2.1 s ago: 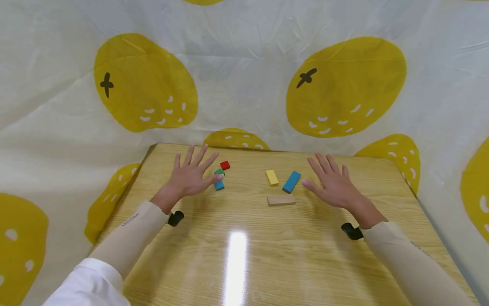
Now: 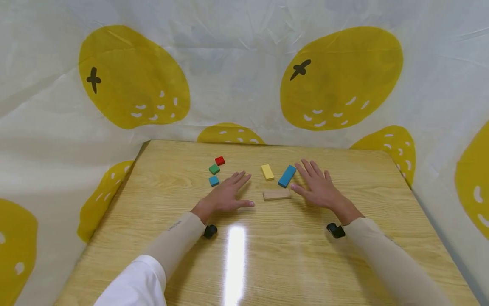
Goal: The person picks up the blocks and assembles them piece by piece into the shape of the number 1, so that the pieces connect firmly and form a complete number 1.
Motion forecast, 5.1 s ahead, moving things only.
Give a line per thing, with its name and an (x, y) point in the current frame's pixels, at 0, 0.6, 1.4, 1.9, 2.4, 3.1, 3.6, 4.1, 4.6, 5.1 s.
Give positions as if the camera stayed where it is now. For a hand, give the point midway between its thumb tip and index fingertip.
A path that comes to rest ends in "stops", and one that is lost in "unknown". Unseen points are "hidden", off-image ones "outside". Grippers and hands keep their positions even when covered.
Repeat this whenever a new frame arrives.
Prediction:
long natural wood block: (277, 195) (277, 195) (277, 194) (276, 194) (275, 194) (270, 195) (261, 196) (251, 198) (242, 202) (239, 206)
left hand: (256, 190) (267, 191) (275, 197) (274, 196) (272, 197) (267, 198) (257, 199) (247, 201) (238, 205) (236, 209)

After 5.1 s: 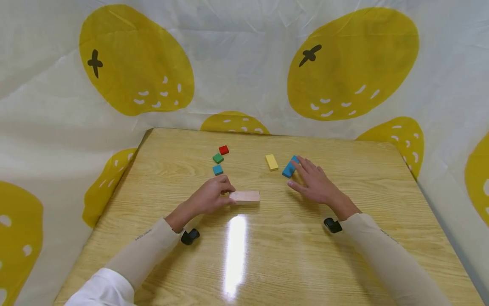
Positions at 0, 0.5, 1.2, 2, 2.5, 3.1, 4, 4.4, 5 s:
long natural wood block: (244, 196) (244, 200) (247, 206) stops
left hand: (240, 199) (241, 204) (244, 209) stops

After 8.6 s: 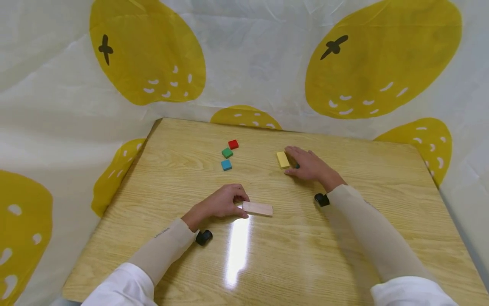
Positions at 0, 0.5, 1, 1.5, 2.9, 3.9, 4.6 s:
yellow rectangular block: (283, 160) (282, 160) (280, 161) (280, 162) (273, 176) (267, 184) (265, 187)
right hand: (291, 160) (287, 159) (286, 162) (286, 163) (277, 177) (272, 186) (270, 188)

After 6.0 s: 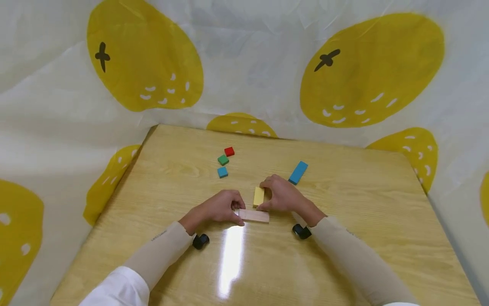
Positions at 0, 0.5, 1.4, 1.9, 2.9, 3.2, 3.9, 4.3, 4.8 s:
right hand: (263, 199) (262, 200) (261, 198) (260, 198) (259, 199) (259, 200) (261, 199) (265, 193) (273, 184)

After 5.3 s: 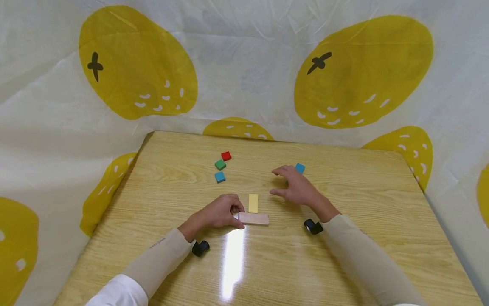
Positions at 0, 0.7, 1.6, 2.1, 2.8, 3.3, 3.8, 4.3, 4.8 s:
long blue block: (300, 169) (300, 169) (300, 169) (300, 169) (295, 172) (293, 173) (294, 174) (292, 172) (288, 174)
right hand: (277, 182) (282, 180) (293, 173) (300, 171) (303, 174) (302, 174) (302, 176) (300, 174) (296, 175)

